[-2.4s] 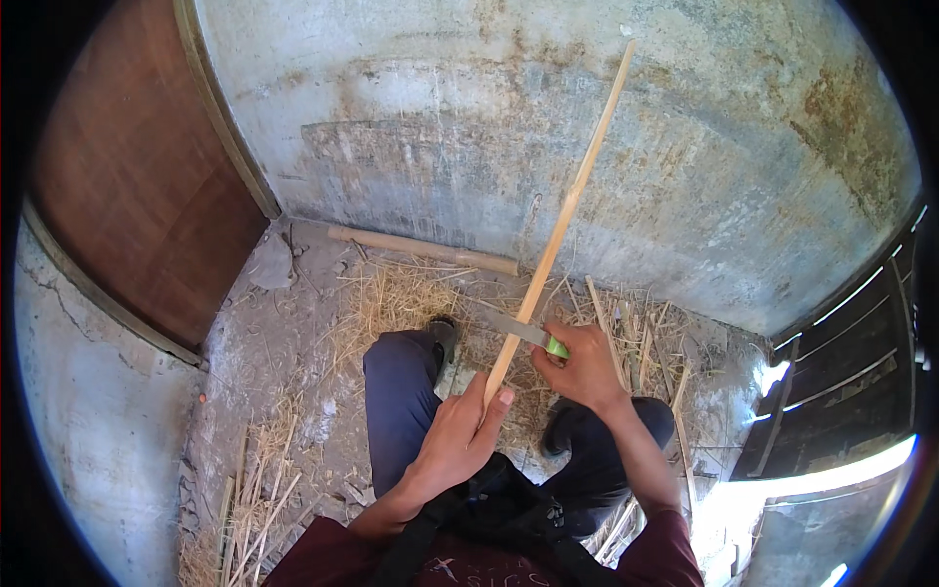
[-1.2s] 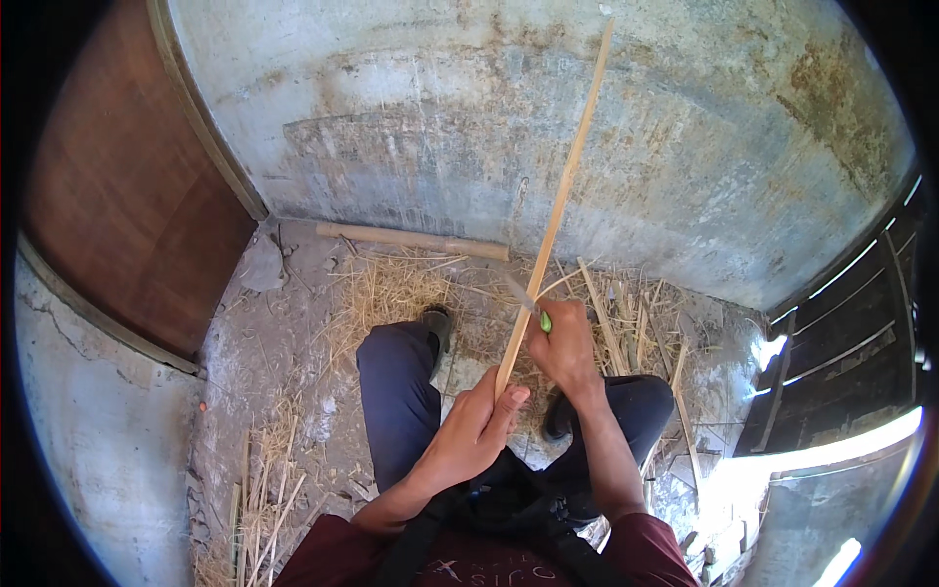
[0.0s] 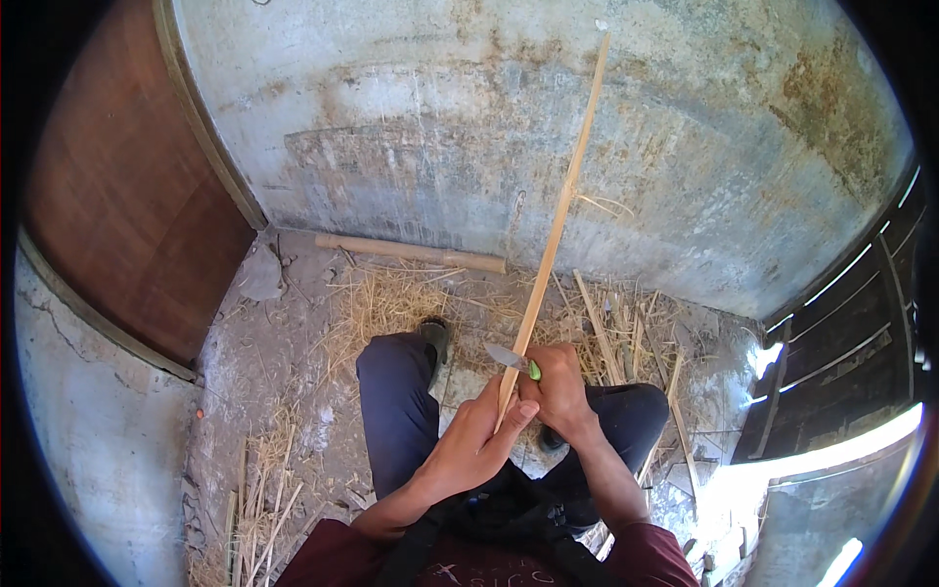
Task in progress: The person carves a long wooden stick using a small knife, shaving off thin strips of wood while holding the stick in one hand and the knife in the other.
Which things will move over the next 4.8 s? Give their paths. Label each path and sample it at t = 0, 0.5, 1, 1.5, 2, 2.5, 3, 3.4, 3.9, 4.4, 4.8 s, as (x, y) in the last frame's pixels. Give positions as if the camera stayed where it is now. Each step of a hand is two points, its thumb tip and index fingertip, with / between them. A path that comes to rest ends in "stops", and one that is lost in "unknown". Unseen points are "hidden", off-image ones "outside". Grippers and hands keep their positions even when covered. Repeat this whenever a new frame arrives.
long pale wooden stick: (560, 216) (550, 216) (550, 215) (554, 211) (529, 206) (548, 201) (554, 207) (552, 213) (543, 207) (542, 201) (547, 195)
small green-handled knife: (524, 364) (513, 349) (535, 293) (563, 212) (546, 185) (610, 204) (541, 305) (521, 342) (517, 329) (557, 218) (580, 162)
left hand: (530, 400)/(519, 404) (512, 393)/(504, 401) (513, 392)/(503, 406) (515, 394)/(504, 405) (488, 386)/(481, 396) (501, 381)/(497, 395) (507, 382)/(503, 399) (508, 387)/(502, 396) (495, 378)/(503, 398) (494, 380)/(496, 403) (491, 380)/(495, 402)
right hand: (521, 372)/(514, 356) (512, 357)/(508, 339) (531, 298)/(532, 301) (556, 216)/(552, 222) (543, 188)/(545, 194) (598, 216)/(593, 228) (536, 306)/(530, 302) (513, 351)/(506, 330) (511, 331)/(509, 319) (548, 224)/(541, 229) (567, 174)/(566, 183)

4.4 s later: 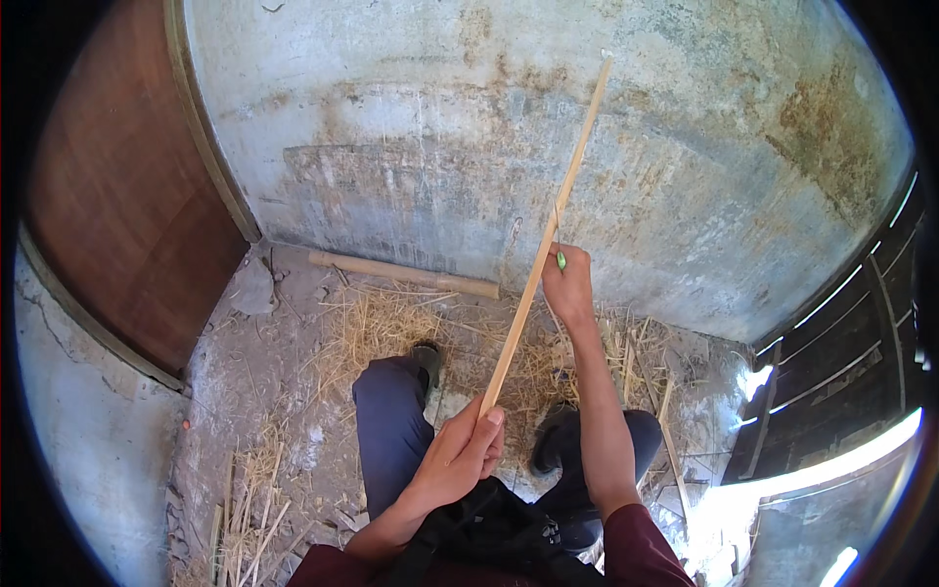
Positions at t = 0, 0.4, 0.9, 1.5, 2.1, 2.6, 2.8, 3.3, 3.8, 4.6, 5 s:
long pale wooden stick: (549, 235) (553, 228) (555, 239) (525, 229) (517, 221) (510, 221) (517, 222) (536, 224) (543, 236) (538, 233) (548, 238)
small green-handled knife: (559, 249) (583, 193) (569, 237) (540, 215) (543, 199) (538, 194) (551, 197) (617, 178) (559, 235) (580, 192) (549, 279)
left hand: (497, 411)/(498, 433) (494, 411)/(497, 432) (502, 414)/(501, 429) (469, 400)/(471, 418) (457, 391)/(455, 415) (451, 390)/(456, 407) (456, 391)/(460, 408) (473, 402)/(475, 415) (488, 409)/(489, 423) (483, 406)/(481, 416) (498, 408)/(488, 422)
right hand: (550, 255)/(542, 259) (569, 205)/(567, 214) (558, 247)/(555, 242) (543, 227)/(540, 219) (549, 213)/(542, 203) (543, 207)/(540, 196) (544, 209)/(541, 201) (604, 179)/(602, 186) (556, 241)/(550, 237) (569, 191)/(570, 197) (555, 291)/(545, 278)

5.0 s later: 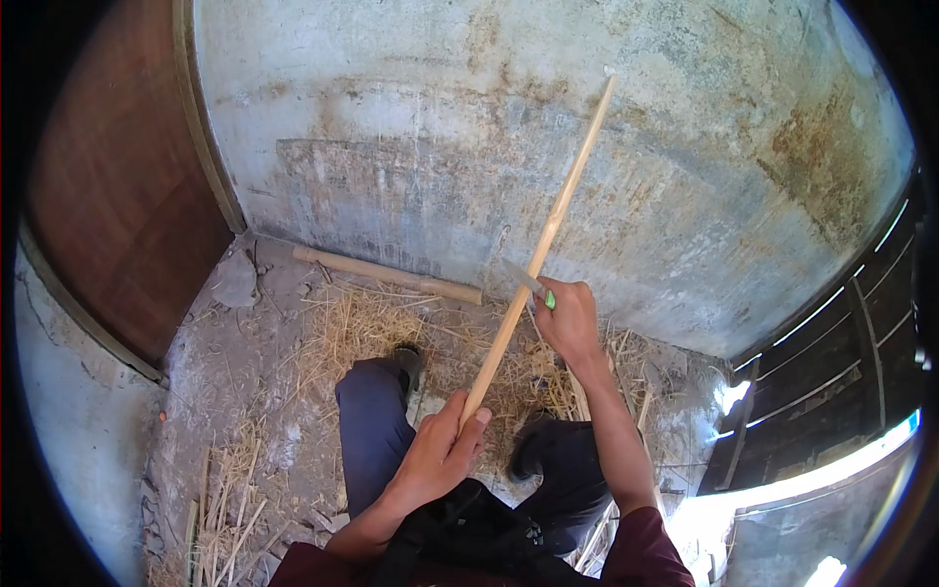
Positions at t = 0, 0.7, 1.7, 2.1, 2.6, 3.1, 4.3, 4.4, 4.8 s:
long pale wooden stick: (543, 249) (552, 256) (546, 261) (550, 261) (558, 261) stops
small green-handled knife: (538, 289) (500, 387) (508, 386) (526, 371) (511, 389) (516, 363) (531, 334) (548, 313) (561, 260)
left hand: (487, 415)/(476, 428) (491, 421)/(483, 415) (480, 422)/(495, 409) (480, 422)/(501, 407) (490, 426)/(500, 416) (489, 425)/(495, 416) (495, 431)/(500, 421) (497, 431)/(501, 422) (492, 429)/(494, 419)
right hand: (544, 302)/(535, 288) (513, 395)/(508, 372) (530, 391)/(524, 371) (543, 382)/(537, 364) (527, 397)/(523, 380) (528, 374)/(518, 350) (535, 348)/(528, 325) (546, 324)/(541, 306) (558, 269)/(553, 268)

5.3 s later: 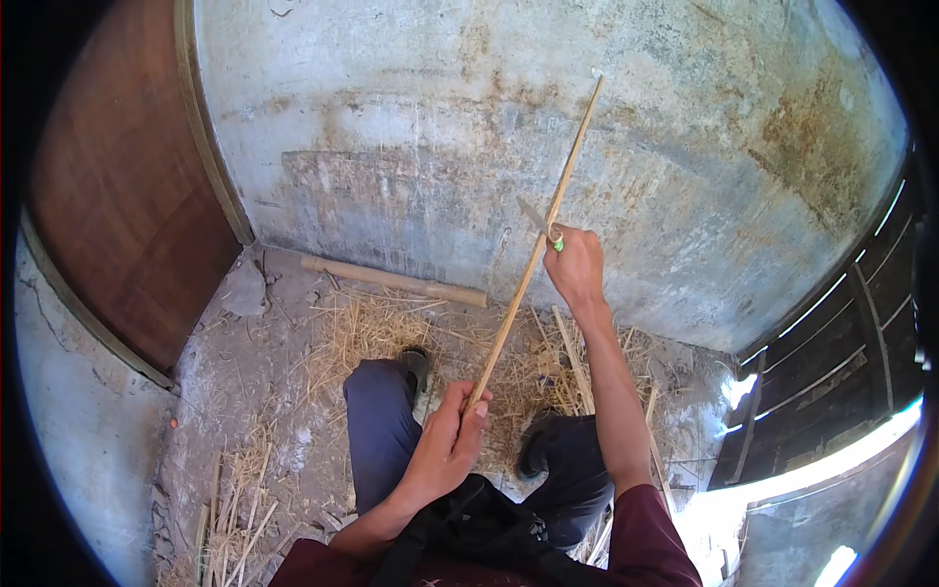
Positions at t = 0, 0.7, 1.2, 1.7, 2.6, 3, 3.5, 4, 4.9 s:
small green-handled knife: (549, 233) (540, 220) (561, 233) (562, 232) (565, 227) (570, 229) (572, 226) (568, 224) (580, 294)
left hand: (479, 406)/(484, 400) (465, 400)/(470, 395) (489, 412)/(493, 404) (490, 412)/(491, 400) (486, 409)/(489, 401) (489, 412)/(490, 400) (486, 409)/(490, 401) (477, 406)/(483, 396) (461, 389)/(479, 397)
right hand: (554, 248)/(545, 234) (545, 237)/(541, 212) (556, 241)/(554, 240) (550, 241)/(548, 239) (566, 234)/(560, 235) (536, 248)/(531, 255) (578, 233)/(571, 217) (566, 233)/(560, 226) (574, 308)/(567, 300)

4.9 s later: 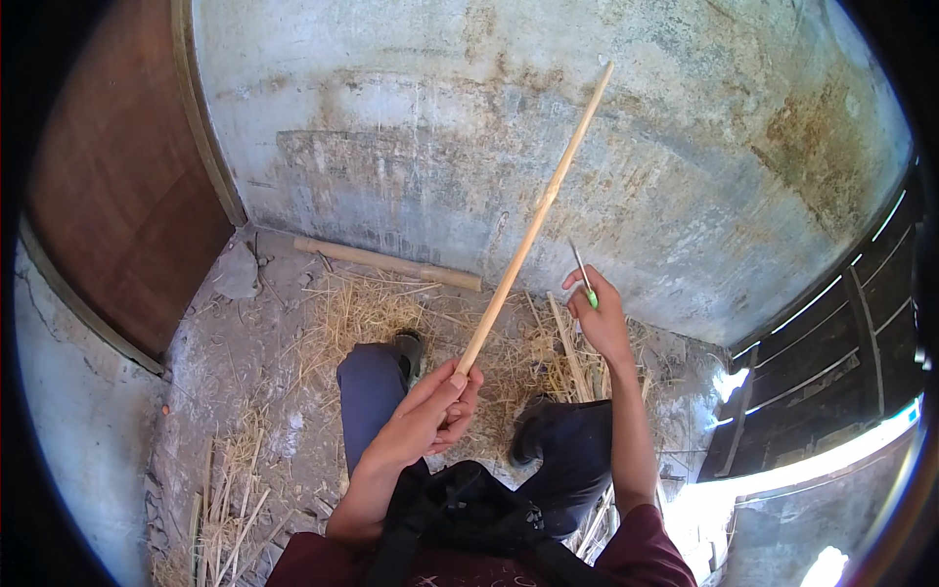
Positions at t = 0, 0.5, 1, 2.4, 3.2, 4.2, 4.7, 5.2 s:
long pale wooden stick: (540, 219) (533, 238) (552, 232) (552, 239) (560, 226) (544, 213) (559, 218) (576, 218)
small green-handled knife: (585, 282) (523, 335) (509, 345) (538, 330) (572, 243) (550, 216) (570, 227) (574, 227)
left hand: (465, 376)/(482, 384) (464, 376)/(482, 388) (480, 382)/(487, 391) (486, 387)/(485, 387) (487, 387)/(486, 390) (466, 376)/(467, 378) (496, 374)/(490, 393) (519, 376)/(503, 383)
right hand: (578, 295)/(572, 286) (534, 346)/(546, 325) (512, 362)/(521, 349) (530, 344)/(544, 344) (568, 248)/(578, 257) (578, 223)/(573, 216) (584, 238)/(586, 230) (590, 238)/(582, 225)

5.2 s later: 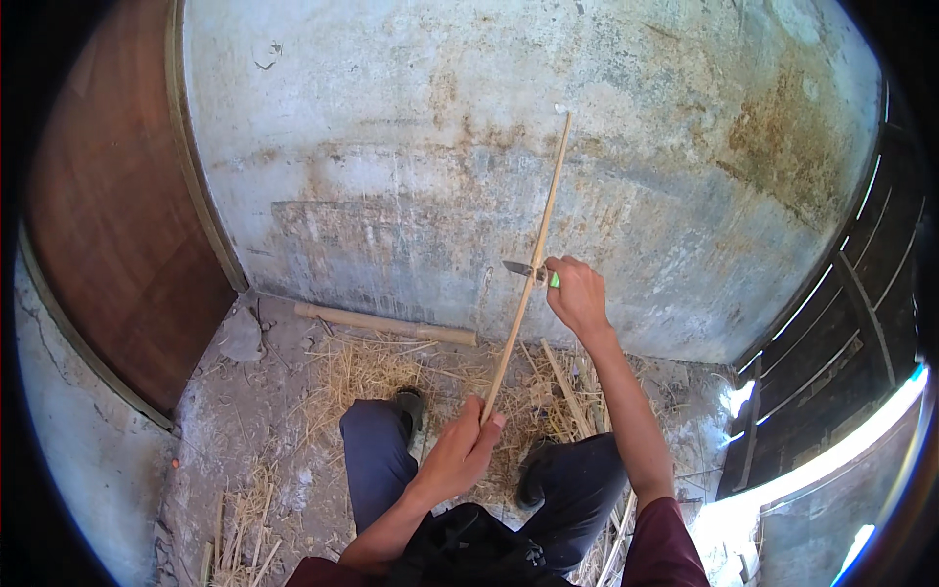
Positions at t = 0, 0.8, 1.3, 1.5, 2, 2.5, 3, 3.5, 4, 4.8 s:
long pale wooden stick: (534, 267) (465, 274) (418, 250) (426, 254) (475, 261) (534, 249) (569, 248) (484, 290) (434, 320) (415, 343)
small green-handled knife: (540, 274) (528, 347) (525, 367) (501, 384) (487, 388) (481, 377) (445, 363) (424, 378) (458, 397) (433, 372)
left hand: (496, 416)/(484, 425) (458, 419)/(470, 426) (466, 416)/(453, 416) (477, 422)/(449, 417) (486, 432)/(467, 426) (482, 418)/(475, 422) (463, 413)/(467, 401) (448, 412)/(442, 396) (453, 416)/(449, 408) (443, 367)/(436, 377)
right hand: (555, 282)/(547, 272) (508, 345)/(486, 346) (498, 365)/(480, 352) (479, 379)/(460, 361) (467, 389)/(445, 374) (517, 345)/(516, 310) (535, 333)/(527, 313) (514, 367)/(508, 347) (484, 403)/(473, 379) (464, 418)/(456, 389)

